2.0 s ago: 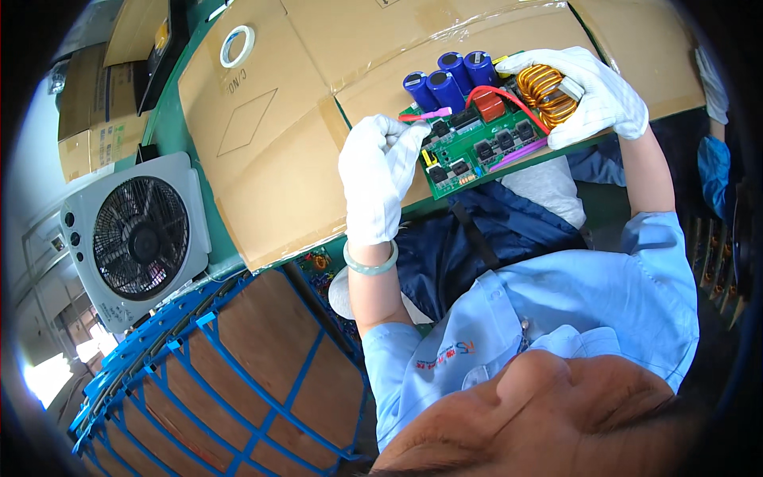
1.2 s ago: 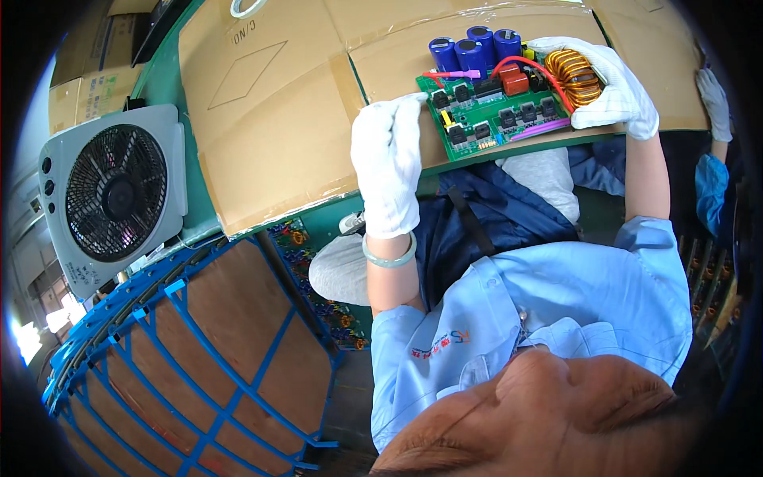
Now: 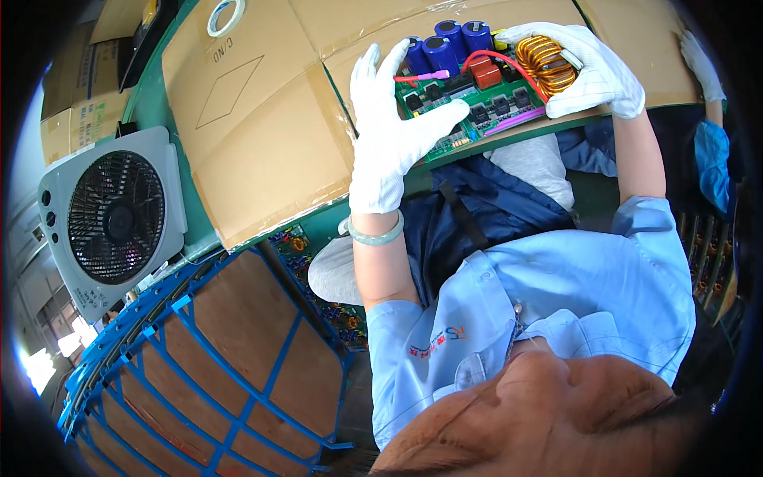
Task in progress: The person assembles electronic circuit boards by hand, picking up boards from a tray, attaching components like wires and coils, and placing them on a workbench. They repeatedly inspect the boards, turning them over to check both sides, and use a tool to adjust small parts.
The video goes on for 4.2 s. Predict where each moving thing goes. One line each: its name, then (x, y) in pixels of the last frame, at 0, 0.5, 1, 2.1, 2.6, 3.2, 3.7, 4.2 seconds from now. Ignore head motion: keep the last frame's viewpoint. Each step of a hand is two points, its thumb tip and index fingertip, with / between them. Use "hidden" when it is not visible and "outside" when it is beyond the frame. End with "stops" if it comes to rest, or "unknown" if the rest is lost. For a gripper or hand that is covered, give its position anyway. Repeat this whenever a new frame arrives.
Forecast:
green circuit board with coil, capacitors and red wires: (477, 93) (475, 91) (478, 90) (474, 94) (480, 86) (487, 71) (490, 39) (473, 50)
flat metal knife blade: (571, 58) (567, 56) (567, 61) (559, 70) (555, 77) (533, 97) (493, 102) (543, 27)
left hand: (460, 114)/(402, 47) (337, 91)/(357, 77) (390, 102)/(404, 94) (430, 109)/(432, 104) (465, 119)/(463, 100) (518, 131)/(513, 78) (485, 100)/(481, 66) (454, 96)/(479, 67)
right hand: (548, 118)/(509, 39) (541, 110)/(507, 39) (540, 112)/(507, 43) (538, 121)/(504, 47) (533, 118)/(506, 50) (520, 123)/(515, 52) (488, 96)/(496, 52) (524, 27)/(508, 6)

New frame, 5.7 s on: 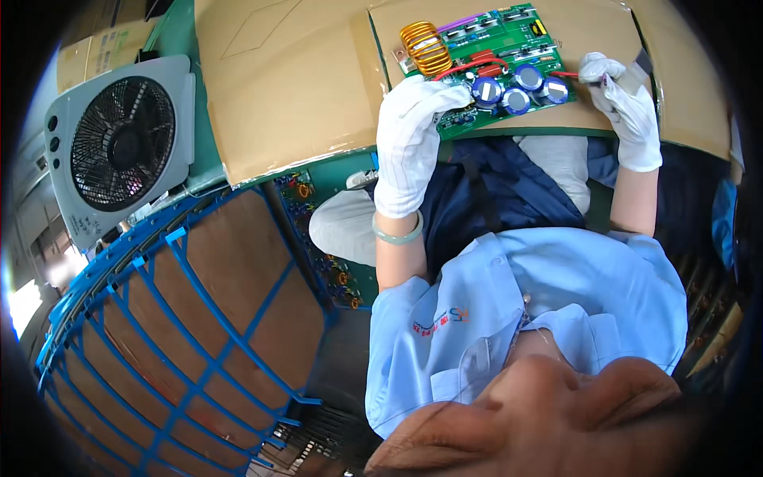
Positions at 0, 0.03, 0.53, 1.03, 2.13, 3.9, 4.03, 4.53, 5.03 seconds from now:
left hand: (444, 110)/(458, 95) (444, 111)/(459, 97) (440, 118)/(453, 108) (443, 115)/(461, 104) (420, 107)/(421, 77) (305, 99)/(303, 95) (302, 95)/(305, 91) (301, 68)/(310, 63) (286, 138)/(276, 80)
right hand: (602, 77)/(583, 67) (604, 78)/(585, 69) (598, 83)/(582, 83) (608, 84)/(588, 71) (603, 84)/(585, 74) unknown

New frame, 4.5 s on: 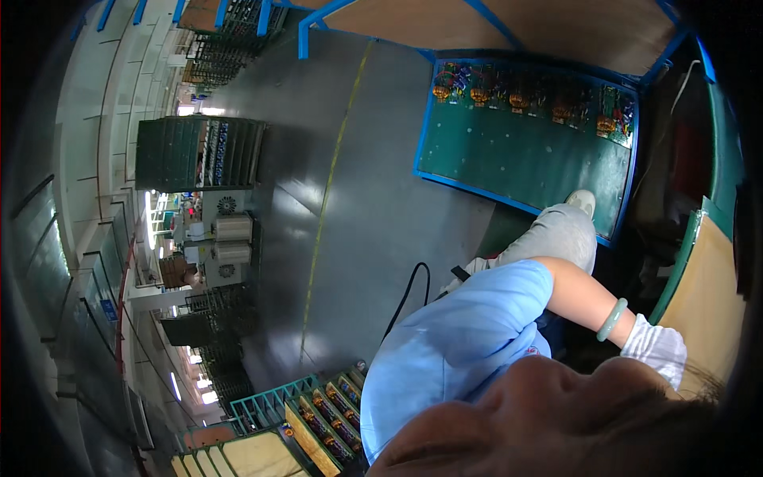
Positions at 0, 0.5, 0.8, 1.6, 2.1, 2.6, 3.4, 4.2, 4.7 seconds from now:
metal tweezers: hidden (648, 468) (567, 464) (512, 456) (522, 468) outside (504, 459) (495, 469) (498, 469)
left hand: (661, 398)/(660, 393) (608, 459)/(645, 442) (560, 451)/(583, 449) (584, 420)/(589, 417) (578, 455)/(587, 452) (538, 459)/(537, 470) (545, 436)/(546, 453) stops
right hand: (684, 378)/(696, 365) outside outside (519, 457)/(534, 449) (530, 465)/(541, 458) outside (510, 461)/(523, 454) (506, 466)/(516, 462) (511, 464)/(518, 468)

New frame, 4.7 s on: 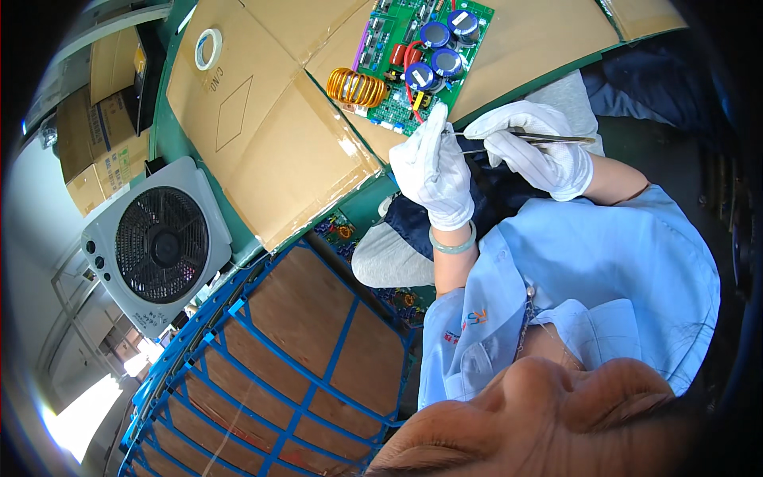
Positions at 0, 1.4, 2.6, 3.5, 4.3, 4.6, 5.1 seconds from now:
metal tweezers: (522, 140) (491, 125) (521, 123) (518, 113) (520, 111) (515, 108) (524, 126)
right hand: (489, 142)/(477, 129) (485, 110)/(469, 120) (495, 112)/(477, 122) (489, 114)/(472, 118) (495, 111)/(478, 112) (496, 116)/(471, 111) (493, 136)/(473, 121)

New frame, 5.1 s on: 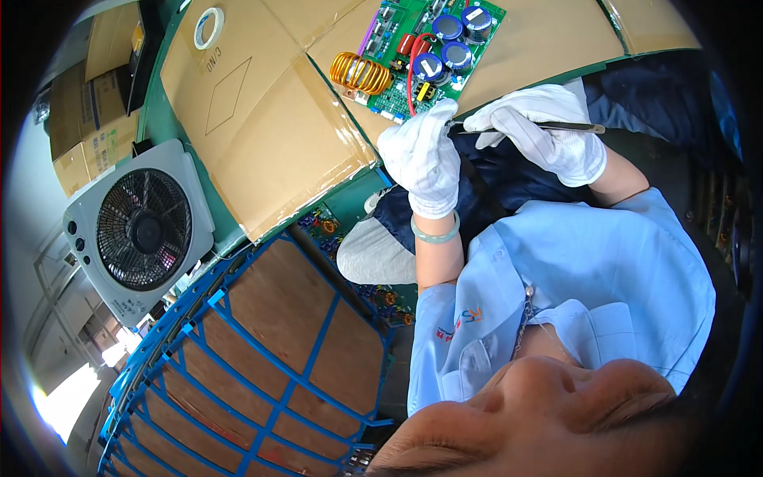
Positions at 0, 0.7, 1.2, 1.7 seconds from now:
metal tweezers: (528, 125) (525, 123) (517, 123) (506, 118)
left hand: (441, 119)/(446, 107) (439, 117)/(440, 107) (436, 118)/(431, 106) (427, 119)/(425, 102)
right hand: (495, 133)/(479, 116) (500, 128)/(473, 120) (490, 122)/(473, 107) (483, 128)/(461, 107)

